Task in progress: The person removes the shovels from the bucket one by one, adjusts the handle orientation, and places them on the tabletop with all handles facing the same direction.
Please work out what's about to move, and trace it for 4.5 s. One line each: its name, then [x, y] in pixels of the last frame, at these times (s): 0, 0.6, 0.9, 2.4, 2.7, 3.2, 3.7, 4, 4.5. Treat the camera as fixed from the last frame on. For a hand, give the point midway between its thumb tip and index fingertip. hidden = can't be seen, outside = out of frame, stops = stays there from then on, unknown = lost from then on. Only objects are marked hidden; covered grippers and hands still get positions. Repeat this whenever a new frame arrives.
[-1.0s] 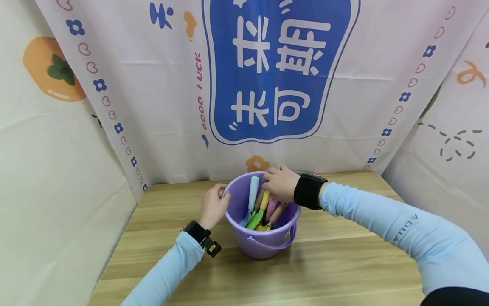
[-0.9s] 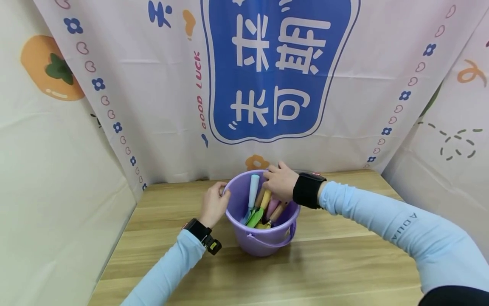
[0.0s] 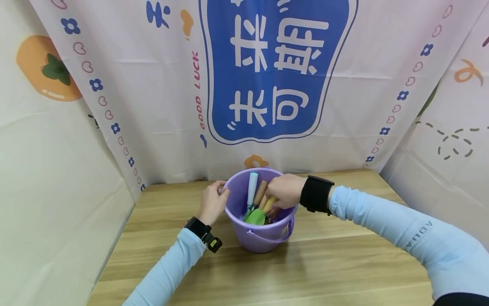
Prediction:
green shovel with yellow handle: [264, 210] [277, 179] [306, 159] [311, 210] stops
right hand: [265, 205] [284, 178] [312, 168] [311, 224] [310, 224] [292, 167] [242, 194] [246, 196] [253, 197]

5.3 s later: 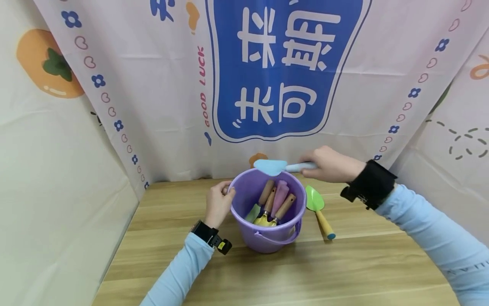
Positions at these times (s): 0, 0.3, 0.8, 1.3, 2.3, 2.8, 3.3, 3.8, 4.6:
light blue shovel: [287, 167] [315, 153] [341, 181] [341, 200] [338, 203] stops
purple shovel with pink handle: [278, 200] [278, 200] [278, 200] [278, 200] [278, 200] [278, 200] [278, 200] [278, 200] [270, 212]
right hand: [293, 172] [318, 164] [342, 193] [343, 210] [340, 215] [341, 216] [309, 164] [267, 197] [271, 212]

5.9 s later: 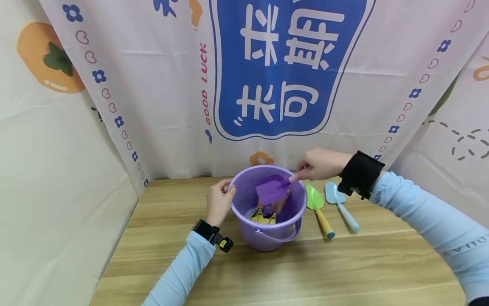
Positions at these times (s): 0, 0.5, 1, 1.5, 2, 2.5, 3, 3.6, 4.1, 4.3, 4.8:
purple shovel with pink handle: [289, 181] [300, 159] [341, 157] [366, 191] [365, 196] [363, 196] stops
right hand: [292, 181] [308, 167] [344, 167] [363, 196] [361, 203] [361, 204] [362, 207] [358, 188] [297, 160] [273, 179] [269, 211]

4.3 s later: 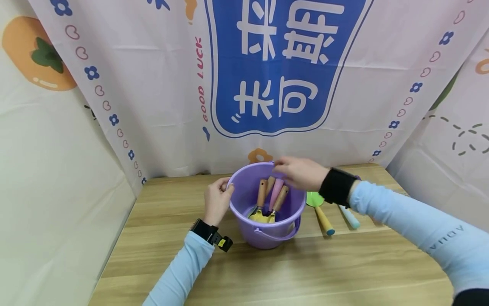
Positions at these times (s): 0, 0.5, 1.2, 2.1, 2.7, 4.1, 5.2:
yellow shovel with wooden handle: [275, 209] [274, 213] [277, 208] [287, 189] [284, 177] [278, 188] [387, 178]
left hand: [226, 182] [226, 182] [226, 182] [226, 182] [225, 175] [251, 166] [225, 183]
right hand: [272, 177] [268, 209] [277, 204] [287, 189] [284, 177] [279, 206] [381, 189]

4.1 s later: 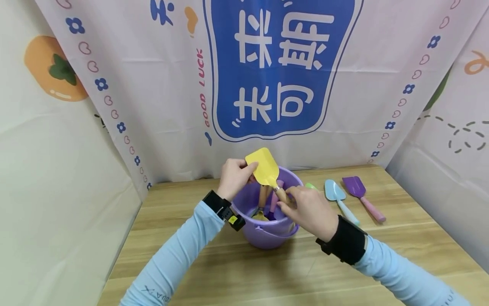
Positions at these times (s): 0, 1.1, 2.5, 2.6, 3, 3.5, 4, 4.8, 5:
yellow shovel with wooden handle: [273, 182] [365, 166] [365, 179] [351, 174] stops
yellow shovel with wooden handle: [261, 206] [261, 206] [261, 206] [261, 206] [261, 206] [261, 206] [264, 208] [270, 213] [270, 210]
left hand: [250, 167] [227, 184] stops
right hand: [277, 203] [379, 187] [375, 190] [366, 180] [297, 164] [255, 196] [263, 205] [261, 213] [265, 206]

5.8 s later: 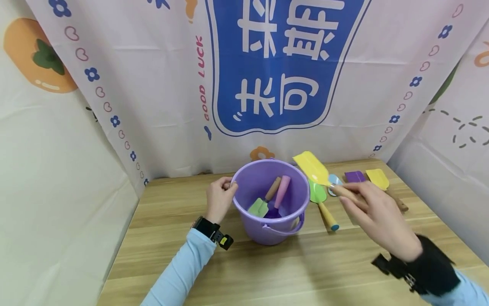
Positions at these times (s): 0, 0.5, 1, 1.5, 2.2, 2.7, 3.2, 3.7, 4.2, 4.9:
yellow shovel with wooden handle: [329, 184] [370, 244] [371, 256] [372, 265] stops
purple shovel with pink handle: [278, 202] [278, 202] [278, 202] [278, 202] [278, 202] [278, 202] [276, 203] [279, 206] [283, 204] [317, 167]
right hand: [334, 193] [371, 252] [372, 265] [371, 274] [362, 234] [283, 176] [266, 199] [269, 205] [271, 203] [323, 175]

